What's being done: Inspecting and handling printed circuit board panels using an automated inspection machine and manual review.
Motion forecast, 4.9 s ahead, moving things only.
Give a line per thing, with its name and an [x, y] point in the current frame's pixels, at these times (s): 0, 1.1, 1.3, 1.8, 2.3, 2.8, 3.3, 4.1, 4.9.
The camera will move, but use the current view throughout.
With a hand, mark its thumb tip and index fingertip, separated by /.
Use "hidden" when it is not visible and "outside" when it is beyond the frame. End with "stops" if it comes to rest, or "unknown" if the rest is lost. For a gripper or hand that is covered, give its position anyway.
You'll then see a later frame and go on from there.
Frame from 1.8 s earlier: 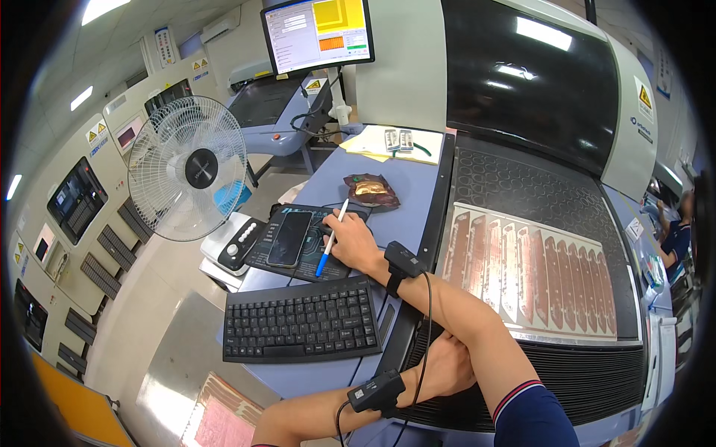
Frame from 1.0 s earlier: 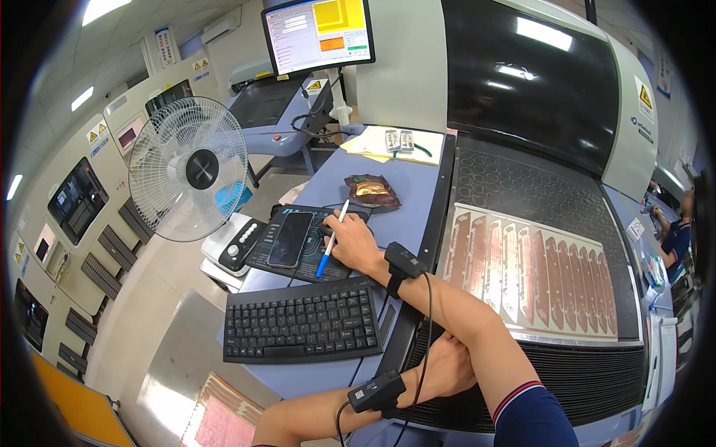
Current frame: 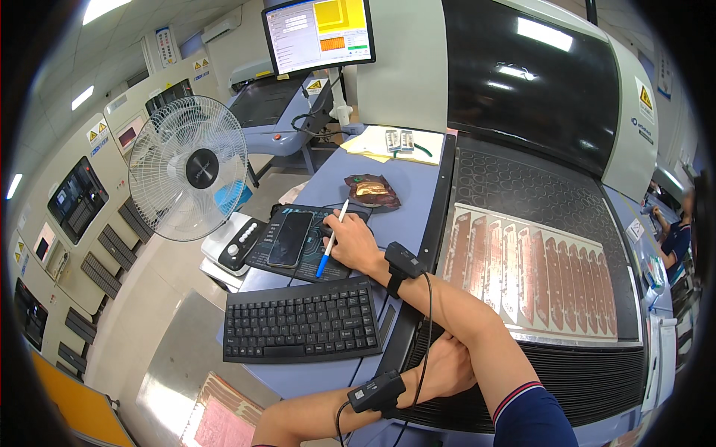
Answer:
white pen with blue cap: [332, 238] [332, 240] [333, 241] [399, 236] [410, 261] [405, 261] [408, 242] stops
right hand: [327, 240]/[327, 222] [324, 243]/[323, 225] [324, 242]/[325, 223] [407, 230]/[400, 226] [409, 244]/[405, 233] [403, 247]/[409, 241] [326, 236]/[334, 208] [326, 240]/[322, 222] [322, 239]/[321, 220]

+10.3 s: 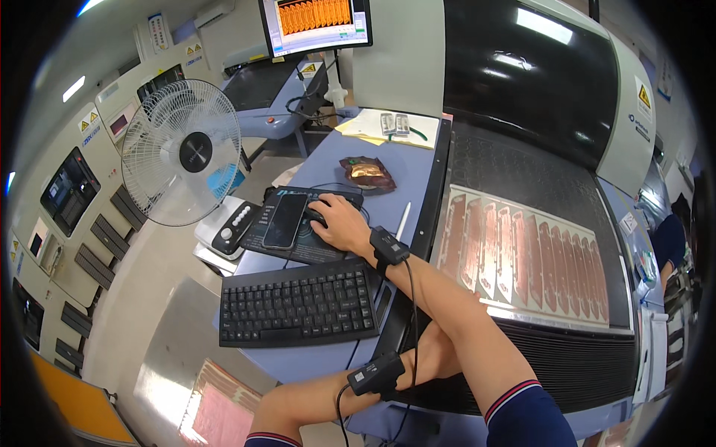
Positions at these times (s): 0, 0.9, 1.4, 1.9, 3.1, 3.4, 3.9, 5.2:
left hand: [474, 335]/[481, 308] [362, 430]/[371, 405] [190, 324]/[190, 310] [212, 329]/[219, 309] [211, 331]/[216, 310] stops

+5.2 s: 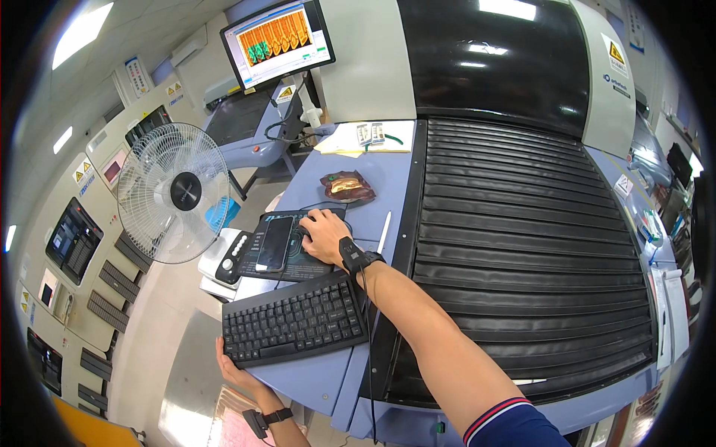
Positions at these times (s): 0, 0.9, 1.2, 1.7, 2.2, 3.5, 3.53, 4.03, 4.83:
copper circuit board panel: hidden hidden hidden hidden hidden [496, 242] [496, 242] [521, 252] [575, 211]
left hand: [222, 357]/[221, 339] [222, 357]/[221, 338] [222, 359]/[221, 340] [221, 358]/[221, 338] [218, 348]/[221, 330] [408, 274]/[401, 250] [410, 276]/[403, 252] [428, 274]/[421, 258] [440, 265]/[457, 239]
right hand: [307, 237]/[304, 224] [307, 236]/[305, 223] [307, 237]/[305, 224] [303, 234]/[302, 220] [293, 234]/[288, 212] [555, 317]/[555, 287] [556, 316]/[555, 287] [547, 315]/[554, 288] [633, 271]/[634, 255]

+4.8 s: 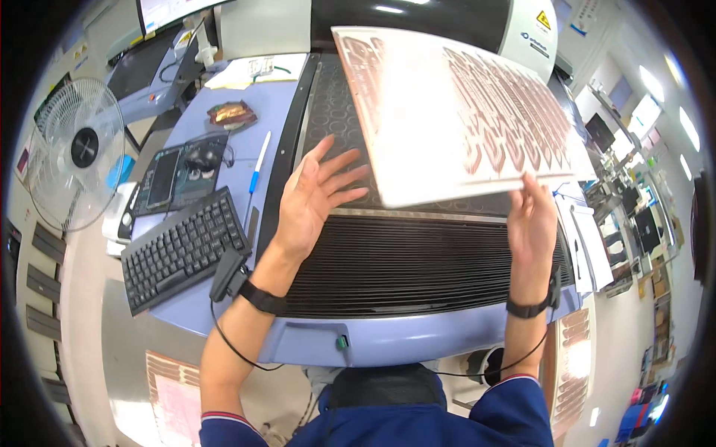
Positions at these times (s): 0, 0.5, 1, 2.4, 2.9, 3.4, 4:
copper circuit board panel: [459, 117] [446, 133] [421, 151] [403, 158] [403, 158] [401, 157] [398, 155]
left hand: [308, 155]/[332, 142] [331, 188]/[365, 170] [362, 203]/[351, 175] [366, 252]/[369, 219] [369, 254]/[372, 212] [373, 253]/[375, 206] [373, 258]/[376, 206]
right hand: [529, 177]/[530, 164] [519, 203]/[518, 181] [438, 188]/[423, 191] [193, 169]/[195, 146] [194, 169]/[191, 155] stops

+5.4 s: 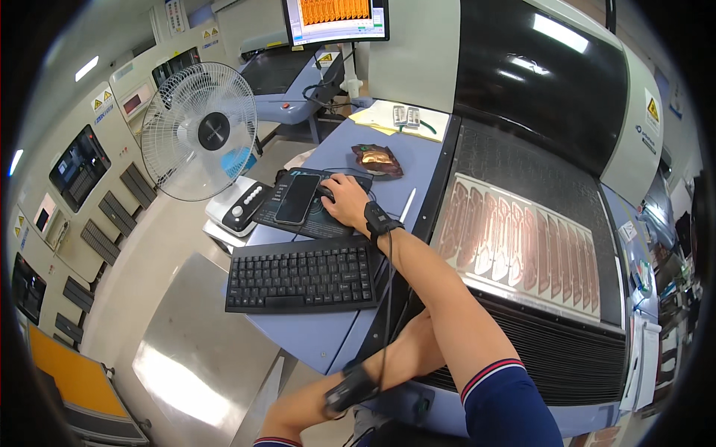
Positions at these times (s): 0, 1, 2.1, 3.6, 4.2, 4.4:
left hand: [460, 343]/[467, 316] [213, 294]/[215, 278] [216, 302]/[221, 286] stops

